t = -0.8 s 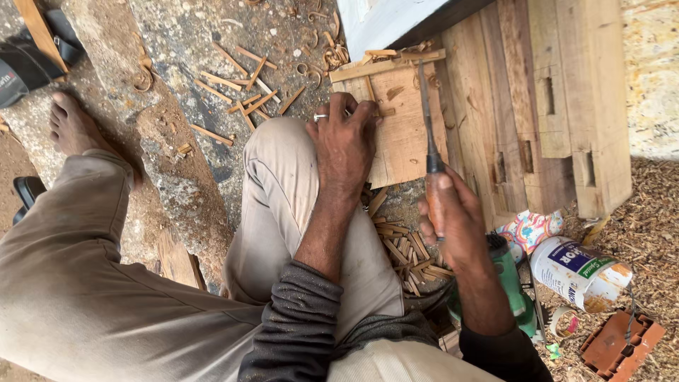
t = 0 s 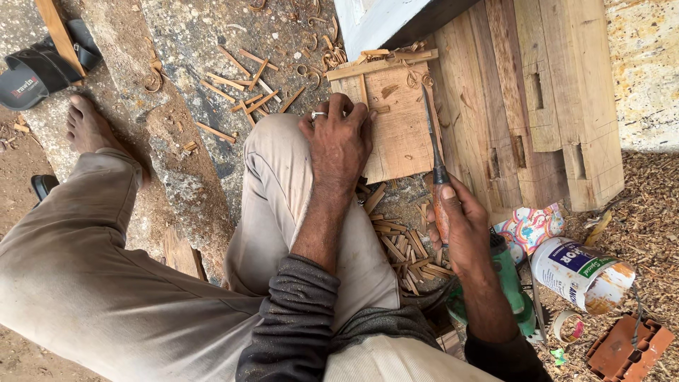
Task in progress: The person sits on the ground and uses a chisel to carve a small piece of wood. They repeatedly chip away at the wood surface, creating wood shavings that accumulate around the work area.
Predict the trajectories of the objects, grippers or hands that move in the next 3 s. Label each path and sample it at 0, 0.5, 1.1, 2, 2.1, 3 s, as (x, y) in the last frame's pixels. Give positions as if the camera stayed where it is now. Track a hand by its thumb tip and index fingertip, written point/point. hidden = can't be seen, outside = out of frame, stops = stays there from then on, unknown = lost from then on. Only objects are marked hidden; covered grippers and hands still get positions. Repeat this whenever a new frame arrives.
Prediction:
wooden-handled chisel: (439, 170) (436, 173) (412, 186) (397, 170) (391, 166) (440, 171)
left hand: (373, 115)/(363, 116) (373, 117)/(365, 99) (356, 122)/(363, 98) (363, 119)/(373, 110) (361, 119)/(374, 105) (372, 116)/(364, 118)
right hand: (446, 190)/(436, 175) (439, 199)/(441, 177) (416, 215)/(427, 188) (395, 194)/(410, 164) (390, 190)/(406, 162) (450, 195)/(447, 175)

